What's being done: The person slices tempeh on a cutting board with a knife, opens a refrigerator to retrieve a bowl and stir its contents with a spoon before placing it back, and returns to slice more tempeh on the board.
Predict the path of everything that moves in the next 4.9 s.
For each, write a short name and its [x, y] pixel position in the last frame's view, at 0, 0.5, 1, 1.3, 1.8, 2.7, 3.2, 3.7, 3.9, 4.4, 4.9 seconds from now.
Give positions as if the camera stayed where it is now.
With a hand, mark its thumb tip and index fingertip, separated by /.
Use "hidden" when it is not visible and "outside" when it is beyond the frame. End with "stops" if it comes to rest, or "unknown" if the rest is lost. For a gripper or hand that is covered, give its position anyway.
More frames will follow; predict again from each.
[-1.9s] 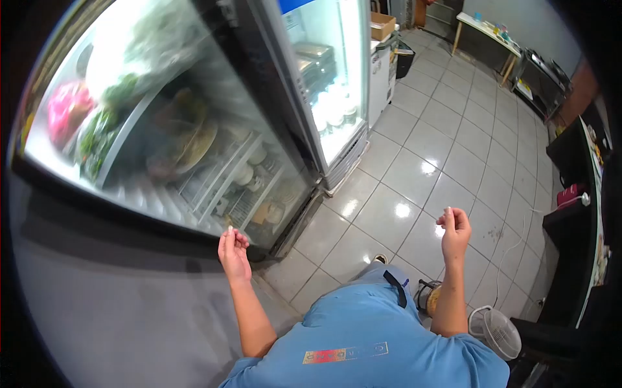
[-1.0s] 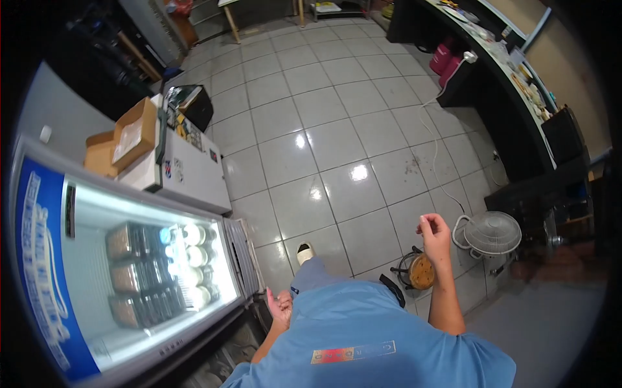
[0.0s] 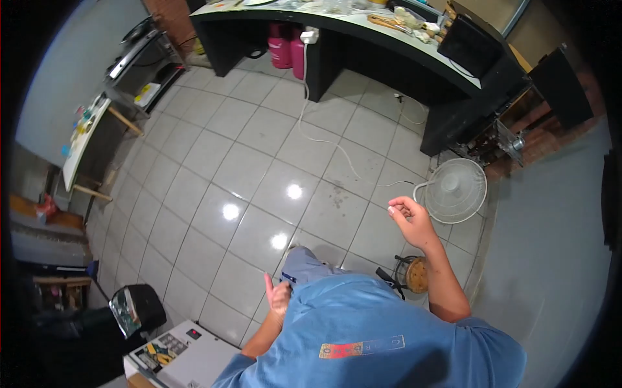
kitchen knife: hidden [391, 23] [391, 23] [391, 23] [389, 23] [401, 20] [409, 23] [412, 24] [411, 24] [409, 22] [414, 22]
left hand: [266, 278]/[275, 292] [278, 147]/[278, 156] [307, 89]/[307, 93] [334, 64]/[341, 64] [367, 22]/[367, 27] [384, 18]/[383, 17] [393, 18]/[390, 15] stops
right hand: [391, 210]/[390, 206] [398, 116]/[398, 115] [408, 69]/[408, 70] [411, 33]/[411, 34] [400, 30]/[407, 29] [406, 27]/[408, 31] [412, 29]/[413, 34] stops

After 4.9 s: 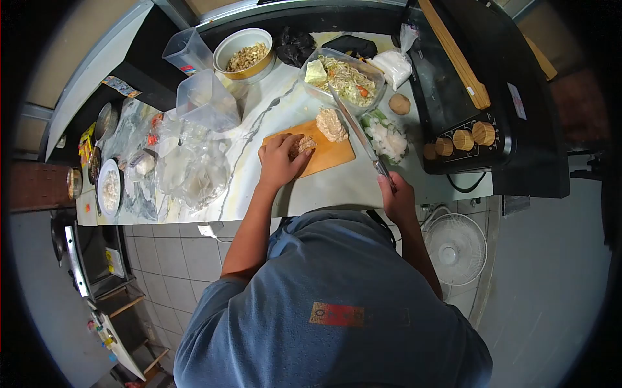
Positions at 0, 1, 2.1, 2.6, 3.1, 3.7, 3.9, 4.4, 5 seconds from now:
kitchen knife: [362, 136] [398, 153] [359, 148] [343, 133] [338, 131] [326, 119] stops
uncut tempeh block: [331, 125] [336, 129] [324, 141] [319, 144] stops
bunch of tempeh slices: [305, 145] [299, 151] hidden hidden [291, 153] stops
left hand: [306, 154]/[299, 138] [326, 141]/[345, 124] [325, 158]/[319, 133] [319, 162]/[308, 133] [301, 165]/[289, 138] [288, 163]/[281, 151] [285, 156]/[275, 152] [286, 158]/[276, 149] [285, 161]/[277, 156]
right hand: [379, 178]/[380, 181] [413, 195]/[414, 197] [379, 177]/[382, 177] [363, 166]/[368, 160] [354, 166]/[363, 152] [328, 160]/[336, 136] [329, 162]/[337, 139] [325, 167]/[337, 147] [336, 164]/[346, 146]

